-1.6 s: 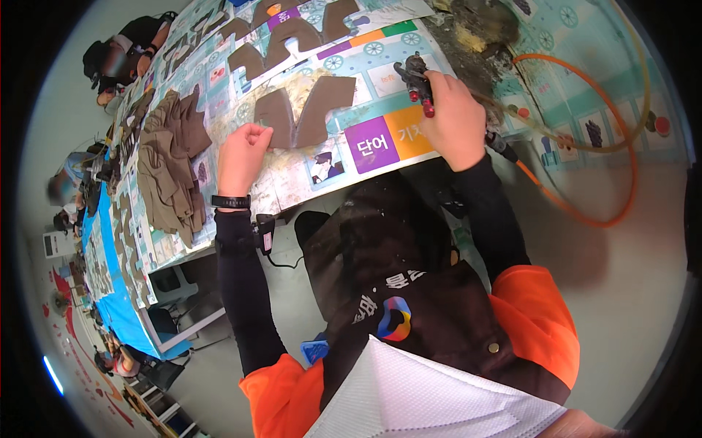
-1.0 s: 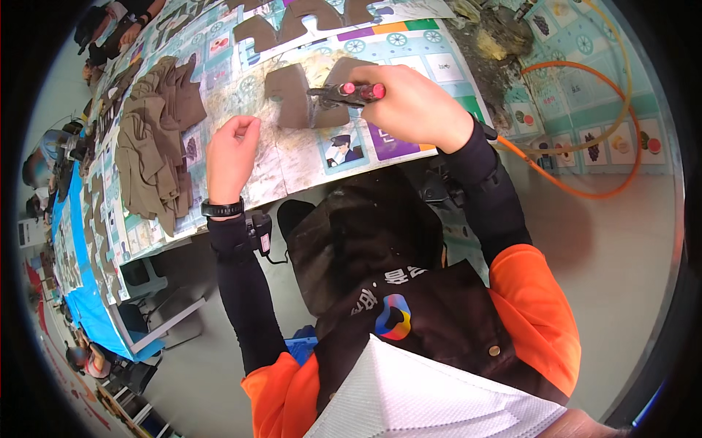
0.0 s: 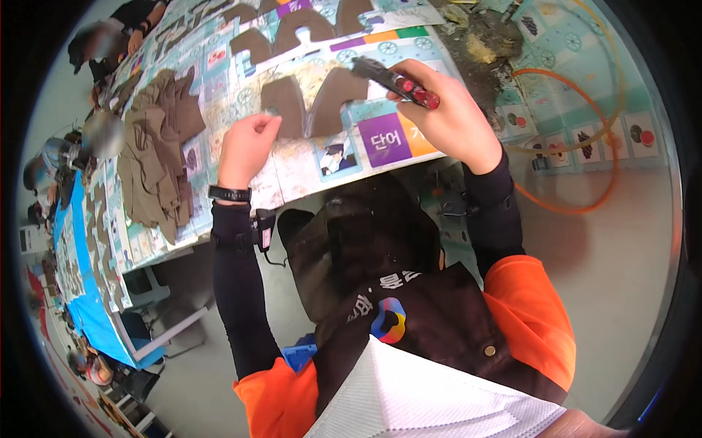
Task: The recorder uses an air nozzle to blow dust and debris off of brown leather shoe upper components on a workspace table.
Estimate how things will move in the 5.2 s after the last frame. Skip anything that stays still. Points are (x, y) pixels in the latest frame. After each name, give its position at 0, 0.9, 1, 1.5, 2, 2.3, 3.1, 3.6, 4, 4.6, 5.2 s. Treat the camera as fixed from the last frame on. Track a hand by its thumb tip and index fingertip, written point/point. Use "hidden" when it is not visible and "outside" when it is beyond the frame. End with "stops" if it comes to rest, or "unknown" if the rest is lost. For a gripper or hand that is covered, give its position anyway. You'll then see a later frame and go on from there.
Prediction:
black spray gun with red knobs: (393, 81) (423, 89) (429, 88) (433, 93) (439, 90) (441, 91) (441, 91) (433, 90) (433, 88) (330, 50) (311, 52)
brown V-shaped shoe upper: (308, 112) (393, 11) (390, 14) (409, 13) (404, 14) stops
brown V-shaped shoe upper: hidden hidden hidden hidden hidden (139, 169) (271, 113) (321, 100) (309, 105) (308, 114) (308, 114)
left hand: (275, 120)/(272, 122) (368, 3)/(372, 11) (367, 16)/(374, 24) (391, 6)/(383, 23) (128, 153)/(123, 145) (142, 179)/(133, 154) (227, 87)/(227, 89) (286, 100)/(281, 105) (281, 110)/(283, 116) (234, 165)/(231, 159) (235, 167)/(231, 161)
right hand: (406, 106)/(395, 81) (425, 120)/(439, 87) (437, 110)/(443, 93) (432, 111)/(447, 87) (442, 108)/(451, 81) (442, 109)/(452, 83) (444, 111)/(455, 90) (437, 109)/(447, 89) (440, 107)/(447, 88) (355, 64)/(360, 70) (335, 64)/(343, 67)

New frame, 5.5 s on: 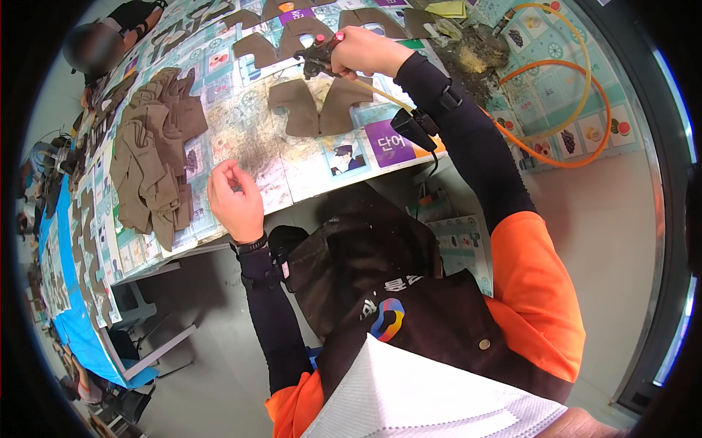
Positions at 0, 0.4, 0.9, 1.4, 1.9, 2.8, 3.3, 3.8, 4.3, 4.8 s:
black spray gun with red knobs: (318, 56) (323, 59) (323, 63) (326, 77) (333, 90) (349, 93) (360, 72) (373, 58) (383, 96) (411, 77)
right hand: (338, 67)/(351, 71) (346, 71)/(354, 73) (347, 75)/(354, 76) (357, 90)/(362, 86) (367, 104)/(359, 101) (380, 116)/(379, 112) (383, 88)/(389, 92) (393, 73)/(403, 76) (406, 112)/(386, 98) (426, 92)/(422, 75)

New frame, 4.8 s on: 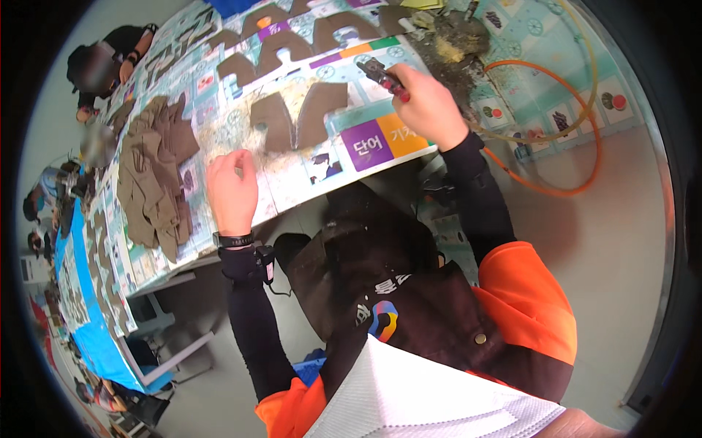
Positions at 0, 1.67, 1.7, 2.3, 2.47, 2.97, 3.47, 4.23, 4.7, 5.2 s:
black spray gun with red knobs: (383, 78) (394, 98) (399, 97) (396, 95) (415, 92) (403, 91) (416, 87) (435, 82) (439, 79) (441, 84)
brown V-shaped shoe upper: (296, 123) outside outside stops
printed board holding shoe uppers: (296, 39) (296, 39) (296, 39) (296, 39) (296, 39) (278, 38) (290, 34) stops
printed board holding shoe uppers: (107, 274) (107, 274) (107, 274) (107, 274) (107, 274) (107, 274) (107, 274) (107, 274) (103, 278) (97, 287)
left hand: (244, 154)/(241, 152) (312, 4)/(311, 12) (310, 4)/(307, 13) (195, 106)/(195, 116) (231, 92)/(226, 94) (228, 87)/(223, 84) (236, 79)/(236, 85) (138, 320)/(144, 319) (139, 319)/(138, 315) (120, 316)/(118, 313)
right hand: (400, 91)/(393, 74) (404, 120)/(416, 92) (402, 121)/(415, 92) (407, 114)/(409, 87) (420, 111)/(423, 86) (416, 106)/(415, 81) (424, 101)/(423, 79) (442, 99)/(439, 76) (449, 98)/(444, 73) (450, 100)/(445, 78)

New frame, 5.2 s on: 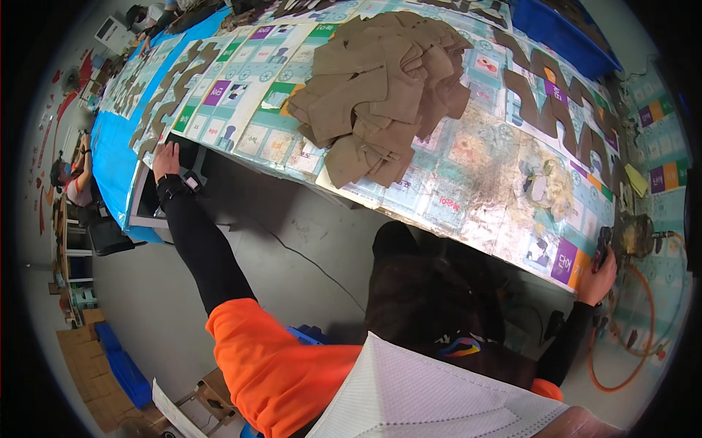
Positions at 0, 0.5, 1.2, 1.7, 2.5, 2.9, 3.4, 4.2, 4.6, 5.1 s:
black spray gun with red knobs: (602, 246) (597, 240) (589, 233) (589, 232) (594, 235) (594, 234) (596, 237) stops
brown V-shaped shoe upper: (612, 164) (612, 164) (612, 164) (615, 174) (577, 75) (290, 34) (303, 62) hidden hidden hidden
brown V-shaped shoe upper: (597, 109) (597, 109) (597, 109) (604, 122) (452, 33) (245, 25) (258, 48) hidden hidden hidden
printed board holding shoe uppers: (559, 106) (559, 106) (548, 103) (560, 105) (310, 53) (221, 100) (229, 105) (246, 115) stops
left hand: (166, 138)/(166, 133) (264, 77)/(270, 61) (489, 74)/(471, 62) (485, 72)/(485, 65) (236, 166)/(230, 153) (206, 183)/(203, 176) (219, 173)/(213, 170) (405, 164)/(404, 158) (426, 162)/(427, 164) (432, 158)/(432, 160)
right hand: (596, 261)/(608, 246) (590, 256)/(604, 241) (580, 247)/(596, 241) (578, 248)/(593, 245) (585, 248)/(601, 236) (587, 248)/(602, 235) (590, 250)/(603, 237) (586, 257)/(602, 242) stops

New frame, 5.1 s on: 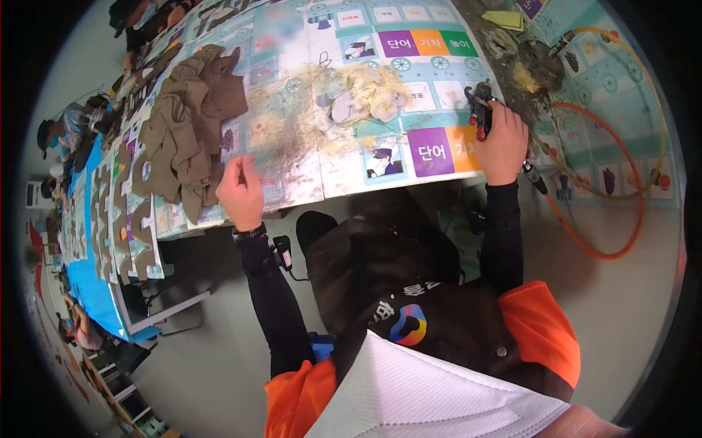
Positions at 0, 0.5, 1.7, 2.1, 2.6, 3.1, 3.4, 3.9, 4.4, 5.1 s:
black spray gun with red knobs: (480, 108) (476, 103) (474, 103) (478, 105) (472, 103) (473, 103) (477, 80) (377, 47) (372, 50) (371, 55)
brown V-shaped shoe upper: hidden hidden (139, 134) (274, 16) (360, 94) (349, 107) stops
left hand: (246, 158)/(251, 158) (247, 158)/(249, 158) (139, 137)/(133, 139) (238, 7)/(235, 0) (339, 110)/(351, 98) (324, 132)/(334, 118) (280, 146)/(280, 129) (266, 152)/(270, 145) stops
right hand: (483, 129)/(491, 104) (481, 120)/(487, 97) (480, 122)/(488, 107) (481, 123)/(489, 105) (476, 125)/(486, 103) (476, 123)/(486, 111) (484, 97)/(482, 84) (401, 65)/(396, 66) (391, 63)/(396, 68) (394, 70)/(399, 74)

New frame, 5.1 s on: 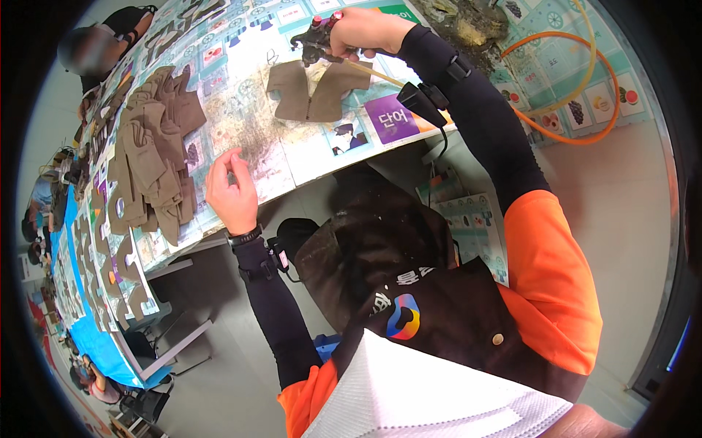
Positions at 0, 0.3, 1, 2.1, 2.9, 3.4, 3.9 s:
black spray gun with red knobs: (316, 41) (321, 46) (321, 64) (328, 88) (334, 83) (349, 58) (365, 42)
right hand: (341, 50)/(346, 53) (341, 55)/(346, 58) (349, 76)/(349, 77) (365, 104)/(355, 101) (374, 103)/(374, 104) (377, 75)/(379, 77) (385, 58)/(390, 63)

